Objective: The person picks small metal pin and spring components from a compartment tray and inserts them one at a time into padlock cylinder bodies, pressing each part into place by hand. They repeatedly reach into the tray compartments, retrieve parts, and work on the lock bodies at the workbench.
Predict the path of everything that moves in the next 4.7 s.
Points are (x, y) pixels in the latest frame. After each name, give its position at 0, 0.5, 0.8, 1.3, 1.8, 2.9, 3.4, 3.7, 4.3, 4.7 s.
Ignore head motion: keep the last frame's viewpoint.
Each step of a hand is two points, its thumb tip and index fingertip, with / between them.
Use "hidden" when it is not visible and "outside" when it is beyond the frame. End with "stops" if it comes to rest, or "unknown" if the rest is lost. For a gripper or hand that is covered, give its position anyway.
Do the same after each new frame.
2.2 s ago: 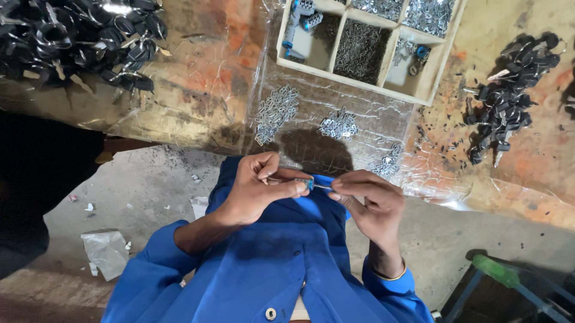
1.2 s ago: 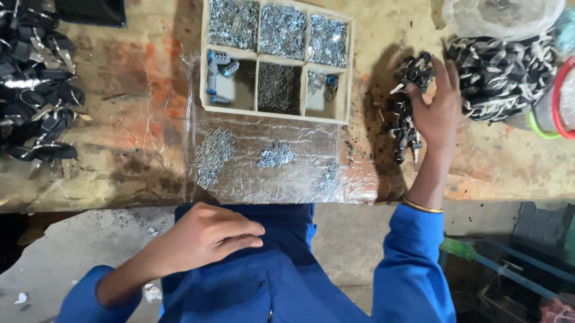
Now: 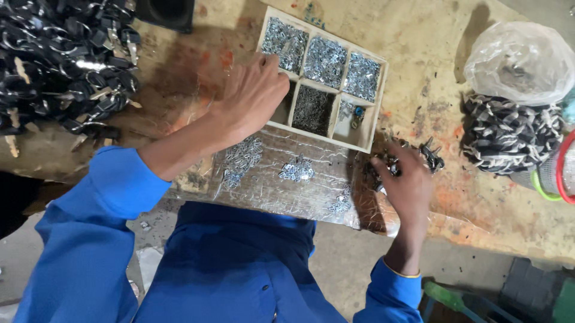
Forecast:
blue-capped lock cylinder: (280, 95) (285, 98) (289, 95) (295, 94) (290, 96) (311, 98) (306, 103) stops
black-headed key set: hidden hidden (422, 161) (408, 195) (362, 177) hidden (334, 159) stops
left hand: (263, 86)/(268, 83) (288, 105)/(276, 95) (297, 108)/(293, 93) (302, 106)/(300, 88) (301, 107)/(299, 92) (307, 103)/(311, 90) (307, 110)/(306, 98) stops
right hand: (376, 160)/(385, 146) (384, 147)/(390, 141) (423, 161)/(420, 158) (408, 197)/(418, 205) (361, 187)/(374, 182) (326, 101)/(334, 98) (319, 102)/(319, 96) (324, 102)/(323, 90) (329, 95)/(333, 86) (320, 102)/(318, 93)

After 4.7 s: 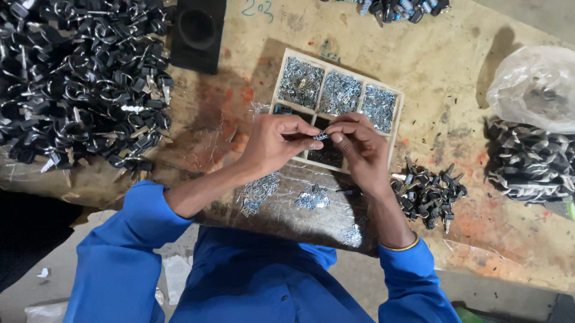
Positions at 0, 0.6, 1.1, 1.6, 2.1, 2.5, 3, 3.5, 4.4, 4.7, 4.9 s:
right hand: (333, 137)/(331, 129) (326, 140)/(324, 134) (326, 146)/(325, 137) (338, 139)/(337, 134) (326, 143)/(327, 137) (326, 145)/(326, 139) (333, 142)/(336, 136) (330, 143)/(325, 138) (340, 134)/(348, 134) (330, 142)/(325, 138) (326, 146)/(323, 139)

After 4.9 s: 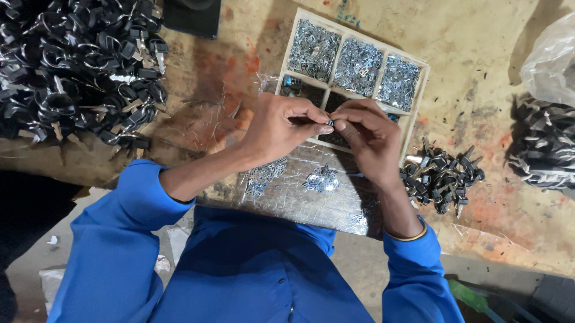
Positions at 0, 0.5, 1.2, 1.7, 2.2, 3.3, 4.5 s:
blue-capped lock cylinder: (329, 122) (334, 119) (334, 121) (334, 129) (282, 215) (296, 224) (305, 239)
left hand: (326, 127)/(325, 119) (327, 125)/(325, 117) (327, 126)/(325, 118) (326, 135)/(321, 127) (276, 224)/(271, 213) (290, 230)/(289, 221) (298, 246)/(299, 234)
right hand: (339, 124)/(335, 116) (353, 112)/(357, 111) (363, 129)/(355, 100) (358, 196)/(363, 187) (315, 235)/(332, 215) (340, 216)/(345, 200) (335, 240)/(352, 225)

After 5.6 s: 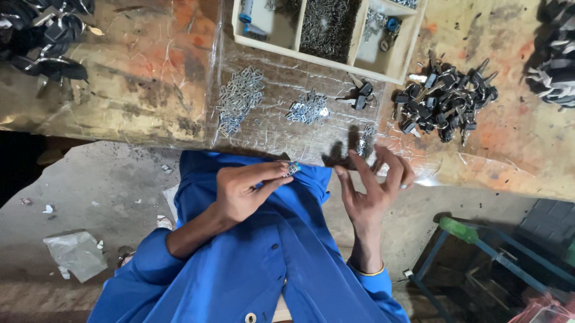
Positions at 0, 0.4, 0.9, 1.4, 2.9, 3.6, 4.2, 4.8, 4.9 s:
blue-capped lock cylinder: (291, 169) (287, 159) (285, 154) (270, 149) (289, 156) (294, 167) (289, 156) (293, 177) (293, 174)
left hand: (285, 179)/(283, 169) (281, 169)/(279, 158) (275, 166)/(274, 155) (265, 160)/(262, 149) (279, 166)/(279, 158) (286, 176)/(285, 165) (281, 168)/(280, 156) (291, 181)/(296, 171) (294, 179)/(297, 169)
right hand: (334, 169)/(346, 159) (309, 173)/(310, 167) (290, 162)/(299, 152) (296, 167)/(296, 149) (290, 168)/(305, 156) (337, 175)/(351, 158) (297, 167)/(313, 158) (308, 156)/(306, 154) (345, 117)/(360, 99)

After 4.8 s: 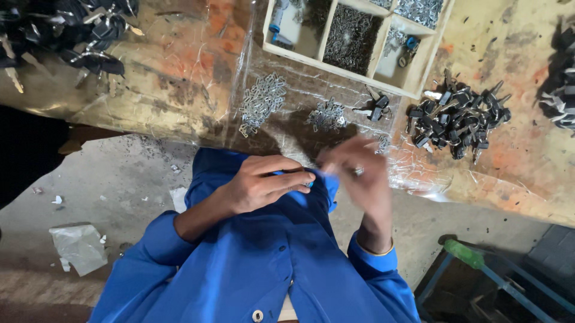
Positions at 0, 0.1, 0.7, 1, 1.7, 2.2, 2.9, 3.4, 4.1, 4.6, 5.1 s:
blue-capped lock cylinder: (306, 182) (307, 178) (300, 165) (302, 171) (291, 182) hidden hidden (288, 183) hidden hidden hidden
black-headed key set: (376, 107) (376, 107) (330, 165) (321, 173) (307, 185) hidden hidden hidden hidden hidden hidden
blue-capped lock cylinder: (277, 19) (277, 19) (277, 19) (277, 19) (277, 19) (277, 19) (277, 19) (277, 19) (277, 19) (297, 17) (319, 16)
black-headed key set: hidden hidden hidden hidden hidden hidden hidden hidden (438, 120) (399, 128) (385, 99)
left hand: (304, 186)/(310, 176) (307, 184)/(311, 173) (301, 171)/(300, 159) (299, 174)/(298, 162) (286, 182)/(271, 174) (283, 139)/(279, 130) (290, 136)/(288, 125) (292, 181)/(290, 172) (284, 212)/(293, 197) (279, 37)/(289, 37) (284, 34)/(305, 34)
right hand: (322, 163)/(321, 160) (360, 127)/(375, 111) (328, 168)/(332, 158) (312, 177)/(319, 165) (306, 192)/(310, 190) (286, 160)/(294, 160) (291, 152)/(298, 154) (290, 191)/(295, 185) (424, 112)/(429, 100) (394, 132)/(405, 132) (379, 85)/(385, 72)

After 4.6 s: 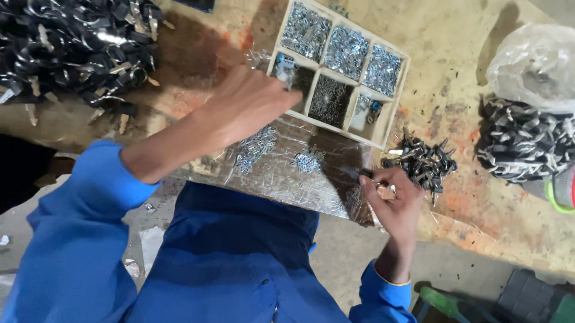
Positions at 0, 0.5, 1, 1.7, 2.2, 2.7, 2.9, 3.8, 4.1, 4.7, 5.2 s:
blue-capped lock cylinder: (286, 83) (304, 84) (324, 84) (329, 86) (330, 90) (328, 93) (327, 92) (326, 97) (327, 94) (327, 95) (324, 96)
black-headed key set: (368, 175) (357, 151) (358, 149) (359, 146) (359, 146) hidden hidden hidden hidden hidden hidden
left hand: (271, 97)/(279, 97) (275, 94)/(292, 96) (319, 91)/(326, 75) (322, 96)/(323, 84) (321, 99)/(324, 87) (321, 104)/(325, 89) stops
right hand: (365, 178)/(374, 179) (352, 139)/(356, 129) (330, 101)/(335, 93) (348, 86)/(355, 85) (348, 85)/(355, 83) (340, 97)/(339, 88) (339, 95)/(341, 89) (337, 104)/(339, 92) (341, 105)/(345, 101) (341, 97)/(340, 90) (331, 100)/(331, 92)

